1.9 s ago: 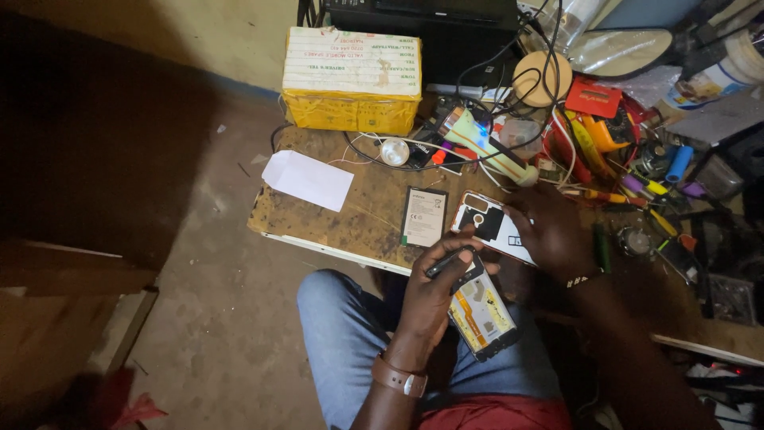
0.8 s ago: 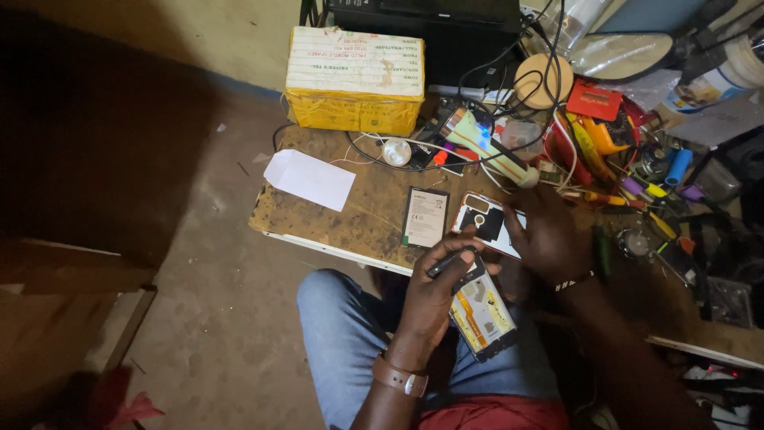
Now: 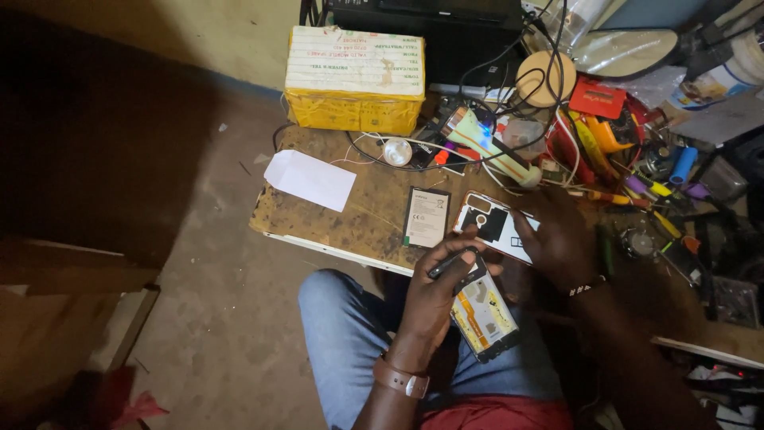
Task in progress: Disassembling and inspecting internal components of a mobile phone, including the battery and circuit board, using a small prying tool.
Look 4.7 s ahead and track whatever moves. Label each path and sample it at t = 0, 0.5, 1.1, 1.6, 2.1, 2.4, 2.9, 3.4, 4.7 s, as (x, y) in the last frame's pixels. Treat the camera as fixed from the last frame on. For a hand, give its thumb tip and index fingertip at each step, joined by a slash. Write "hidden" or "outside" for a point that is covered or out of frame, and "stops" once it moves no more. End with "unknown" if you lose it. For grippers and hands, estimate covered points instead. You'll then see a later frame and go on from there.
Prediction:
right hand: (512, 210)/(512, 204) (500, 211)/(502, 211) (506, 204)/(504, 203) (519, 206)/(519, 200) (680, 245)/(676, 238) (702, 277)/(703, 264) (667, 252)/(668, 237) (567, 206)/(561, 191) (577, 223)/(575, 220)

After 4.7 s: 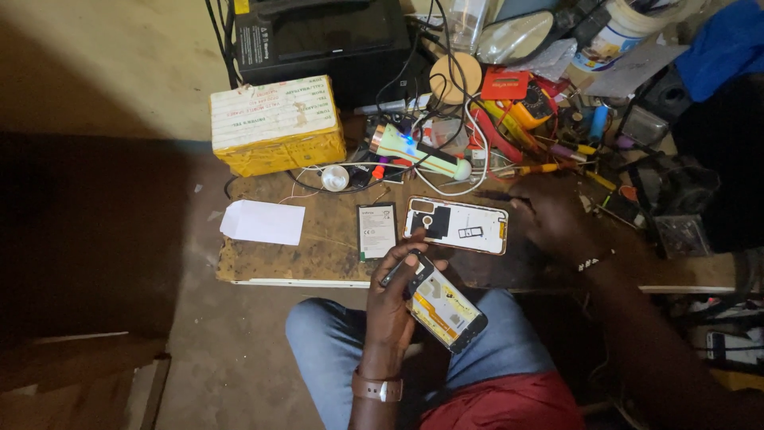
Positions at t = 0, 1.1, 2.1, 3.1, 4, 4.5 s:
thin dark prying tool: (497, 196) (476, 204) (483, 209) stops
right hand: (512, 204)/(512, 201) (472, 201)/(465, 195) (479, 206)/(475, 199) stops

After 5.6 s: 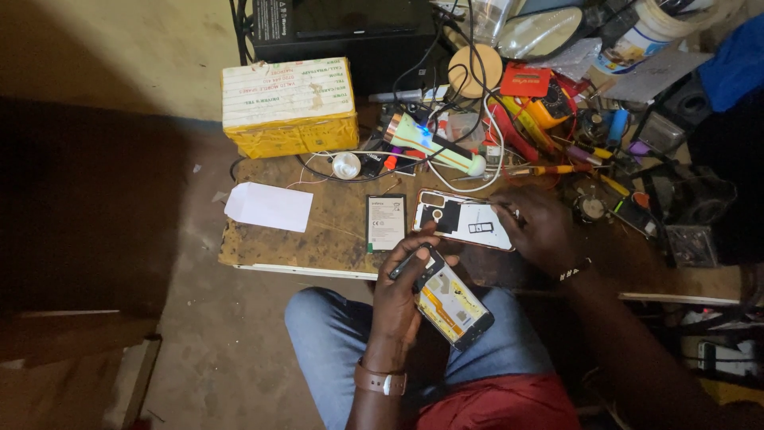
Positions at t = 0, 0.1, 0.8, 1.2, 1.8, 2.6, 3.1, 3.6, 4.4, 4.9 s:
thin dark prying tool: (499, 205) (499, 205) (498, 204) (496, 203) (496, 203) (473, 197) (466, 197) (462, 199) (459, 191) (459, 192)
right hand: (492, 205)/(490, 197) (493, 205)/(491, 197) (488, 204)/(487, 196) (489, 201)/(488, 196) (490, 203)/(491, 197) (471, 195)/(467, 189) (462, 197)/(461, 194) (462, 198)/(465, 193) stops

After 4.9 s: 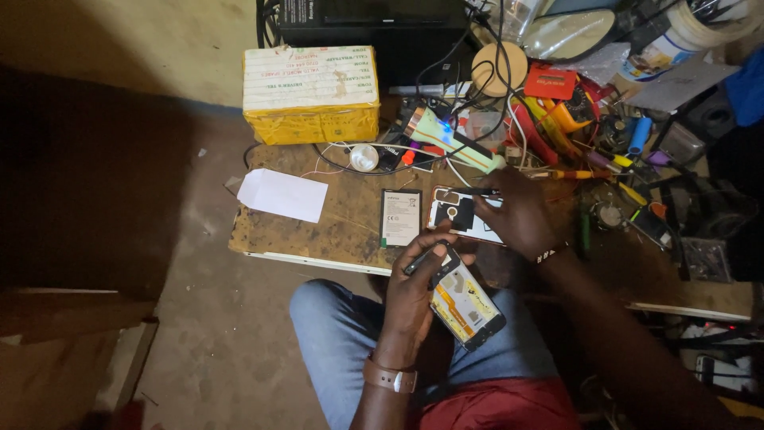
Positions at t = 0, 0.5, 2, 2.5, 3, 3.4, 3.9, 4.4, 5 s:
opened phone body with yellow ribbon cable: (460, 299) (459, 300) (460, 299) (461, 298) (459, 300) (404, 285) (398, 280) stops
white phone back cover with orange rim: (477, 217) (475, 218) (479, 218) (479, 218) (479, 218) (479, 218) (473, 219) (472, 217) (485, 202)
left hand: (444, 248)/(454, 237) (441, 247)/(452, 237) (445, 249)/(451, 238) (442, 249)/(453, 239) (441, 251)/(451, 240) (358, 252)/(366, 235) (344, 241)/(354, 223) (338, 239)/(347, 225) (346, 244)/(357, 226)
right hand: (475, 193)/(480, 188) (479, 192)/(477, 184) (567, 172)/(566, 155) (506, 226)/(505, 209) (503, 229)/(504, 223) (471, 245)/(470, 240) (475, 196)/(473, 189) (474, 192)/(474, 188) (505, 183)/(506, 186)

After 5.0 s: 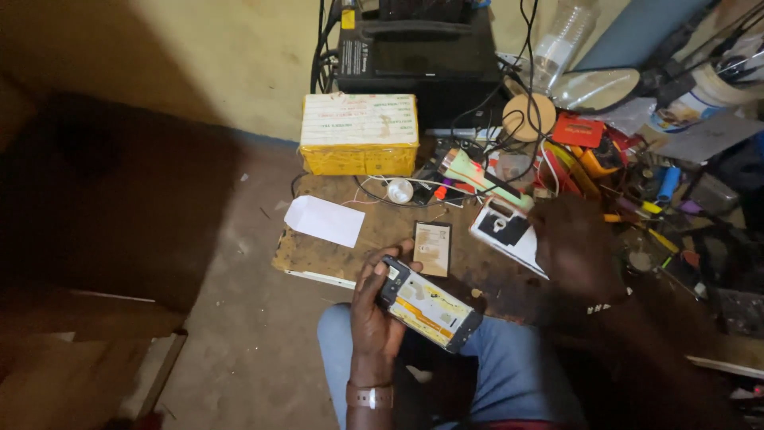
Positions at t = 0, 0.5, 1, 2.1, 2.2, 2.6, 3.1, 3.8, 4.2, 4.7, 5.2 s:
opened phone body with yellow ribbon cable: (427, 306) (358, 301) (402, 364) outside outside outside outside outside outside outside outside
white phone back cover with orange rim: (513, 238) (532, 231) (577, 295) (557, 282) (554, 281) (576, 299) stops
small round fingerprint sensor: (476, 293) (476, 293) (476, 293) (476, 293) (476, 293) (476, 293) (475, 294) (494, 389) outside hidden hidden
left hand: (383, 268)/(394, 252) (294, 285)/(314, 263) (321, 346)/(360, 318) (463, 428)/(508, 407) (460, 425)/(508, 403) (461, 421)/(506, 397) (458, 417)/(503, 394) (453, 428)/(496, 400) outside/(491, 420) outside/(483, 418) outside/(494, 426)
right hand: (533, 221)/(534, 224) (565, 212)/(561, 214) (602, 275)/(592, 278) (571, 259)/(567, 261) (570, 259)/(568, 260) (545, 288)/(541, 281) (484, 291)/(478, 293) (553, 333)/(545, 345) outside outside/(526, 420) outside/(514, 410)

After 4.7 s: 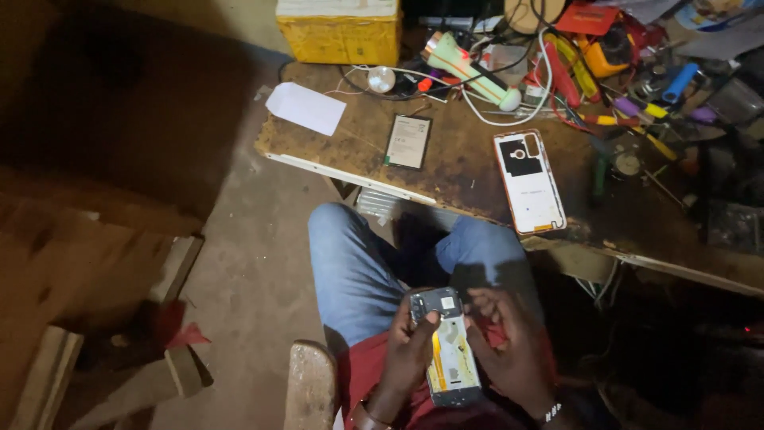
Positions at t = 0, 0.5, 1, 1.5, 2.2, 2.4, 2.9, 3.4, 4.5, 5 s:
opened phone body with yellow ribbon cable: (448, 348) (450, 349) (451, 350) (456, 350) (460, 351) (458, 351) (437, 341) (421, 334) (450, 359) (452, 364)
white phone back cover with orange rim: (529, 183) (529, 183) (529, 183) (529, 183) (529, 183) (529, 183) (529, 183) (535, 179) (446, 296) (447, 301)
left hand: (437, 313)/(435, 297) (440, 314)/(440, 299) (444, 319)/(442, 303) (446, 318)/(445, 301) (453, 323)/(452, 313) (451, 319)/(448, 305) (435, 317)/(426, 306) (381, 313)/(401, 268) (435, 336)/(453, 300) (435, 338)/(460, 299)
right hand: (467, 320)/(470, 296) (450, 321)/(461, 288) (453, 322)/(461, 287) (458, 321)/(462, 287) (460, 322)/(459, 303) (466, 323)/(461, 293) (579, 214)/(588, 191) (555, 184)/(556, 198) (478, 274)/(472, 273) (462, 260)/(468, 249)

